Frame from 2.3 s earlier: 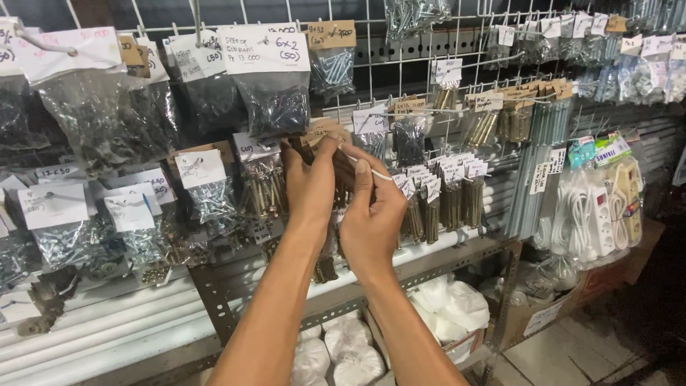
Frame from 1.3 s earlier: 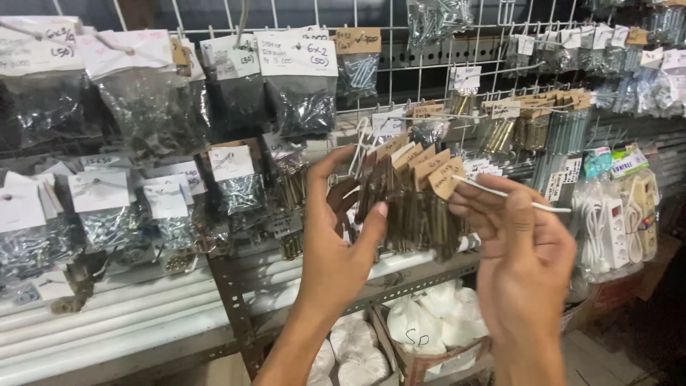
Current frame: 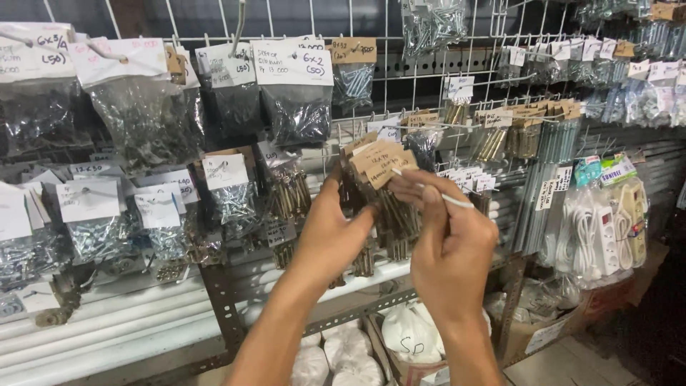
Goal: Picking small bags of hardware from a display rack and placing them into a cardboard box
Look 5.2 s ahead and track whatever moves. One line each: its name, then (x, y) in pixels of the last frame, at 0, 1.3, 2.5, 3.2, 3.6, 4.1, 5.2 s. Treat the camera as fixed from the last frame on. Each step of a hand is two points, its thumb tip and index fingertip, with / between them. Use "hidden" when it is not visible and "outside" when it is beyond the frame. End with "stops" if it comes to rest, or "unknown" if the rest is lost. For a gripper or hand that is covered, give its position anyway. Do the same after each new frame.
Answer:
hook of brass bolt bags with brown labels: (384, 188) (374, 173) (370, 170) (370, 170) (370, 170) (370, 170) hidden
white wire display hook: (354, 47) (354, 47) (332, 34) (342, 33) (345, 41) outside outside
silver screw bag with brown label: (353, 72) (353, 72) (339, 70) (344, 65) (345, 72) (341, 29) outside
left hand: (378, 206)/(364, 166) (376, 200)/(340, 163) (313, 252)/(308, 198) (308, 269)/(300, 214) (302, 277)/(300, 227) (300, 290)/(299, 237) outside
right hand: (427, 190)/(406, 177) (412, 167)/(395, 149) (321, 31)/(325, 29) (349, 44)/(350, 26) (353, 52)/(348, 44) (358, 6)/outside outside

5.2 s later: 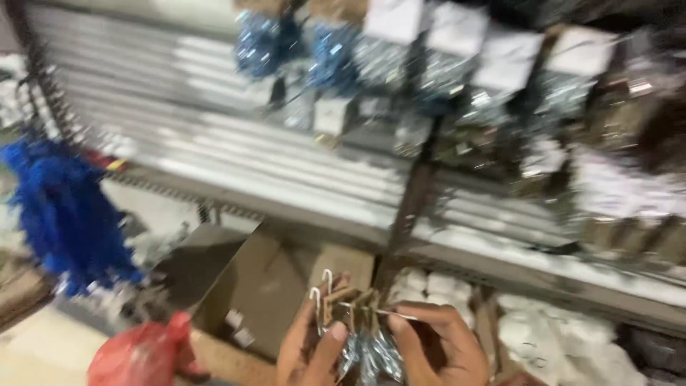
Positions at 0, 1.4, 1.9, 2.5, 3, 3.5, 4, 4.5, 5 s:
white wire display hook: (341, 303) (234, 353) (193, 338) (249, 314) (247, 318) (235, 330) (229, 333) (239, 332) (241, 332)
silver screw bag with brown label: (375, 338) (253, 369) (212, 345) (265, 325) (260, 332) (252, 344) (246, 347) (254, 347) (256, 348)
small silver screw bags with white labels: hidden hidden hidden hidden hidden (304, 335) (289, 291) (298, 295) (303, 292)
left hand: (340, 326)/(340, 277) (240, 373)/(236, 351) (206, 350)/(203, 325) (263, 319)/(257, 307) (258, 326)/(258, 311) (246, 342)/(245, 321) (240, 343)/(238, 322) (251, 344)/(248, 322) (251, 344)/(251, 323)
right hand: (391, 313)/(393, 312) (260, 369)/(264, 346) (224, 342)/(222, 326) (275, 305)/(271, 310) (321, 354)/(319, 363) (296, 335)/(300, 340) (289, 283)/(283, 278) (300, 283)/(299, 281) (310, 280)/(312, 280)

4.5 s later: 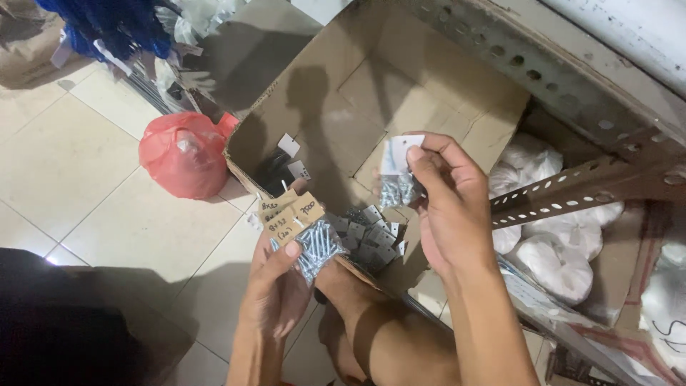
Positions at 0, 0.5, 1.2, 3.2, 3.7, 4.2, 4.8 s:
white wire display hook: (285, 205) (289, 205) (292, 204) (244, 207) (243, 197) (244, 203) (233, 184)
silver screw bag with brown label: (307, 234) (309, 234) (314, 232) (262, 230) (262, 218) (265, 222) (265, 203)
small black screw bags with white labels: (281, 163) (281, 163) (281, 163) (279, 159) (313, 196) (335, 218) hidden
left hand: (300, 246)/(302, 187) (302, 245)/(307, 189) (306, 243)/(307, 185) (252, 225)/(252, 209) (251, 211)/(252, 185) (256, 221)/(257, 189) (247, 211)/(250, 171)
right hand: (413, 151)/(409, 144) (433, 151)/(435, 151) (397, 208)/(387, 200) (289, 167)/(273, 155) (320, 201)/(314, 192) (336, 203)/(341, 213) (295, 186)/(292, 175)

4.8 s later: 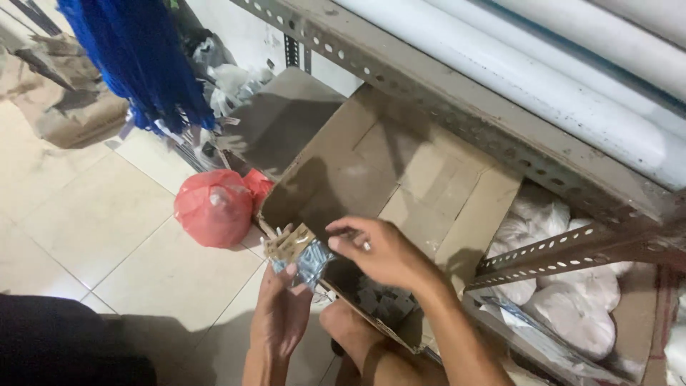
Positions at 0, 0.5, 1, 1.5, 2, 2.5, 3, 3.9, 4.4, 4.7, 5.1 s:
white wire display hook: (283, 241) (260, 249) (221, 290) (238, 296) (254, 273) (251, 277) (256, 274) (267, 251) (304, 232) (312, 234) (306, 239)
silver screw bag with brown label: (305, 255) (306, 248) (294, 225) (296, 244) hidden hidden hidden hidden hidden hidden hidden
silver screw bag with brown label: hidden (276, 276) (235, 306) (255, 313) (274, 290) (286, 281) (324, 237) hidden hidden hidden hidden
silver screw bag with brown label: hidden hidden hidden hidden hidden hidden (270, 293) (280, 272) (317, 248) (331, 248) (329, 256)
left hand: (297, 265)/(294, 228) (289, 274)/(285, 240) (226, 308)/(234, 288) (242, 317)/(254, 294) (270, 293)/(268, 276) (270, 301)/(272, 263) (264, 293)/(274, 279) (275, 277)/(282, 255) (314, 262)/(299, 231) (324, 262)/(306, 230) (320, 268)/(306, 232)
right hand: (335, 243)/(330, 231) (312, 267)/(314, 251) (307, 253)/(307, 231) (330, 223)/(344, 200) (291, 305)/(292, 279) (294, 301)/(295, 275) (325, 255)/(322, 236) (311, 261)/(307, 247) (330, 259)/(332, 237) (340, 256)/(337, 234) (338, 266)/(334, 240)

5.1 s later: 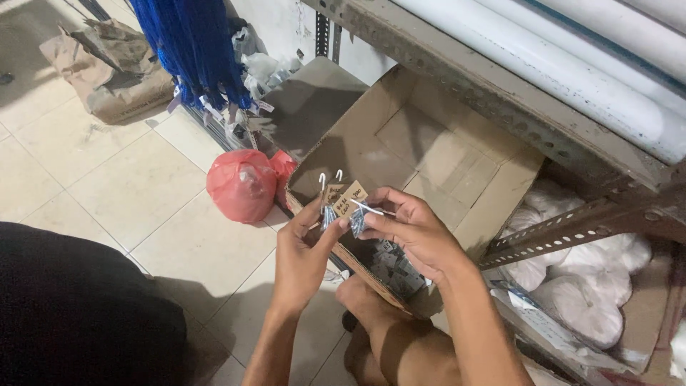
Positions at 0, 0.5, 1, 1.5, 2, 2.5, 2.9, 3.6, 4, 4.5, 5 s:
white wire display hook: (337, 193) (291, 202) (301, 200) (323, 198) (314, 204) (315, 202) (291, 213) (307, 208) (316, 209) (280, 224) (305, 223)
silver screw bag with brown label: (355, 209) (365, 194) hidden hidden hidden hidden hidden hidden hidden hidden hidden
silver screw bag with brown label: hidden (296, 215) (306, 215) (332, 209) (329, 218) (330, 216) (358, 193) hidden hidden hidden hidden
silver screw bag with brown label: hidden hidden hidden hidden hidden hidden (300, 223) (313, 220) (322, 221) (338, 194) hidden
left hand: (347, 217)/(336, 188) (300, 217)/(294, 210) (298, 221)/(304, 209) (325, 219)/(321, 199) (320, 220)/(313, 205) (326, 220)/(318, 209) (301, 230)/(297, 223) (304, 227)/(316, 221) (311, 226)/(319, 216) (277, 235)/(281, 232) (300, 234)/(312, 232)
right hand: (363, 217)/(360, 197) (372, 204)/(375, 183) (345, 219)/(338, 206) (328, 230)/(339, 207) (342, 220)/(339, 210) (340, 217)/(335, 201) (367, 198)/(364, 183) (327, 225)/(321, 218) (331, 231)/(326, 220) (342, 213)/(341, 192) (348, 220)/(341, 197)

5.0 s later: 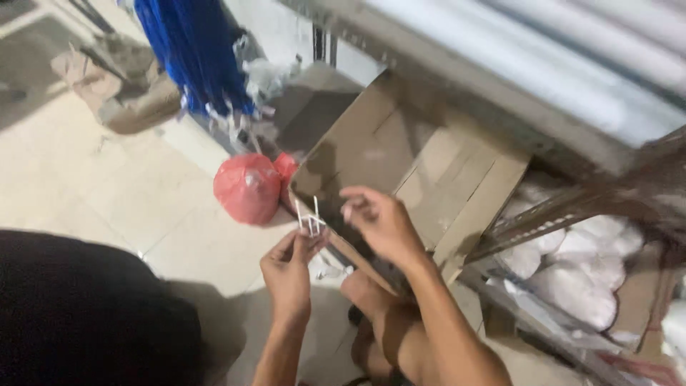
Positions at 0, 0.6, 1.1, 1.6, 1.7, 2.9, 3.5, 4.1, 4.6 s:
white wire display hook: (310, 219) outside hidden hidden hidden hidden hidden hidden hidden
left hand: (306, 229)/(317, 227) outside unknown
right hand: (349, 214)/(342, 194) outside unknown

